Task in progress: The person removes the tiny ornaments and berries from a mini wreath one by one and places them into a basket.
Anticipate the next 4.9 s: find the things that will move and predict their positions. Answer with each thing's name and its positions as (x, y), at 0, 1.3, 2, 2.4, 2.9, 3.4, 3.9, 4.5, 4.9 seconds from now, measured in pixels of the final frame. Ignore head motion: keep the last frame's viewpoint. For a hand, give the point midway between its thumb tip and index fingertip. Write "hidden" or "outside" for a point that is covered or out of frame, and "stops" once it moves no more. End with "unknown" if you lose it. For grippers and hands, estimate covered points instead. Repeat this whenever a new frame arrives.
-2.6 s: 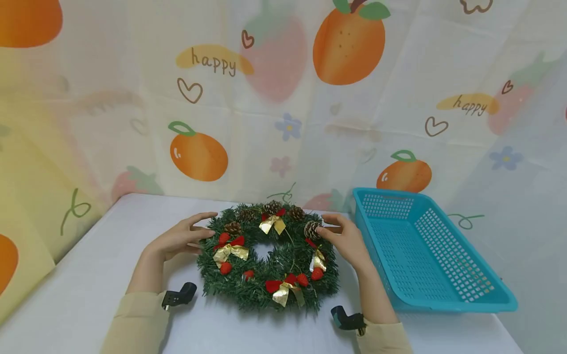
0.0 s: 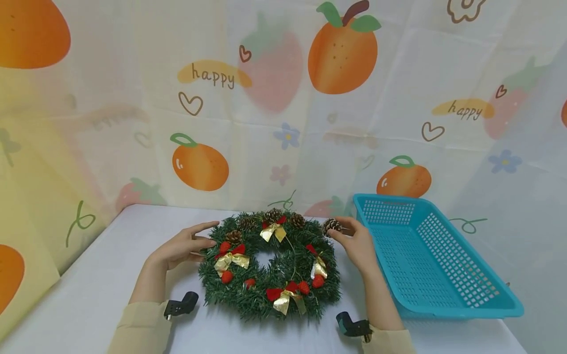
large white-tipped pine cone: (332, 227) (368, 216) (392, 218) (403, 222) (407, 229) (417, 289) stops
right hand: (326, 223) (366, 211) (392, 214) (402, 218) (405, 225) (405, 226) (404, 224) (402, 223) (395, 221)

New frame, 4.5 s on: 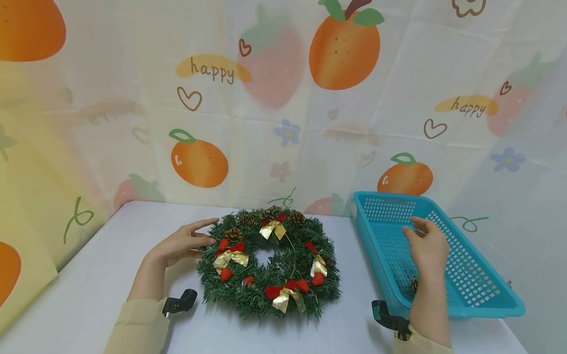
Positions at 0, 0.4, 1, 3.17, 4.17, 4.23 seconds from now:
right hand: (403, 222) (396, 220) (363, 210) (297, 202) (294, 215) (294, 214)

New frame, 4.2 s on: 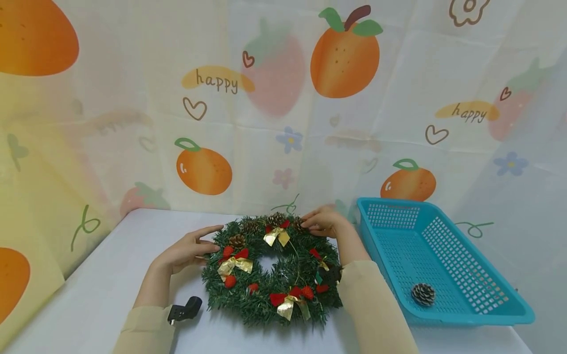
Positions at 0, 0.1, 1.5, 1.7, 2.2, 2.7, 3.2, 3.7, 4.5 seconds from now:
small brown pine cone: (300, 225) (300, 225) (303, 223) (304, 220) (309, 213) (319, 208) (328, 205) (339, 204) (361, 205)
right hand: (297, 221) (298, 220) (300, 214) (302, 212) (305, 206) (314, 201) (325, 199) (337, 198) (359, 200)

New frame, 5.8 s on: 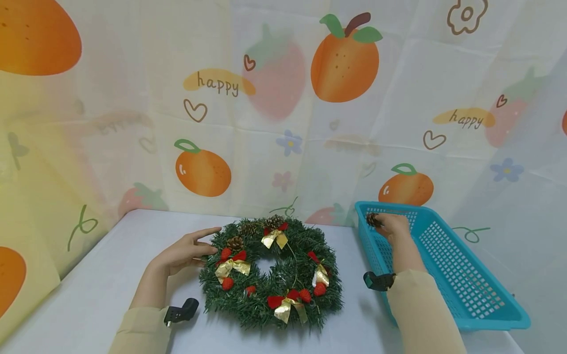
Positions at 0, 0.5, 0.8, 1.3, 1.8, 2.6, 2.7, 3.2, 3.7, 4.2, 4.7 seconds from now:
small brown pine cone: (374, 220) (385, 237) stops
right hand: (376, 216) (378, 219) (379, 218) (377, 212) (369, 202) (344, 194) (338, 193) (314, 190) (288, 194) (278, 204) (274, 211)

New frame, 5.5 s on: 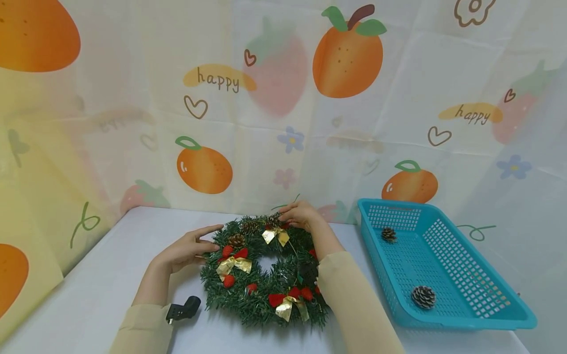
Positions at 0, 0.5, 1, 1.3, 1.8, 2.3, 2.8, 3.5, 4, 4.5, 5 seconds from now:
small frosted pine cone: (275, 220) (274, 219) (276, 215) (277, 211) (280, 207) (286, 204) (294, 200) (310, 200) (323, 199) (340, 201) (359, 202)
right hand: (273, 214) (274, 211) (275, 208) (277, 205) (282, 201) (287, 198) (298, 195) (311, 195) (325, 194) (342, 196) (361, 198)

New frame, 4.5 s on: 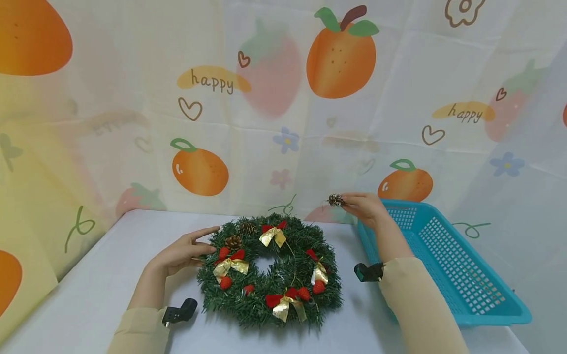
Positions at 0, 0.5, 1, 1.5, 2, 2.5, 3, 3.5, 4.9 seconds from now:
small frosted pine cone: (336, 201) (354, 202) (366, 198) (381, 200) (388, 208) (387, 217) (380, 239) stops
right hand: (338, 196) (356, 198) (366, 194) (381, 197) (388, 206) (389, 210) (389, 208) (391, 207) (381, 188)

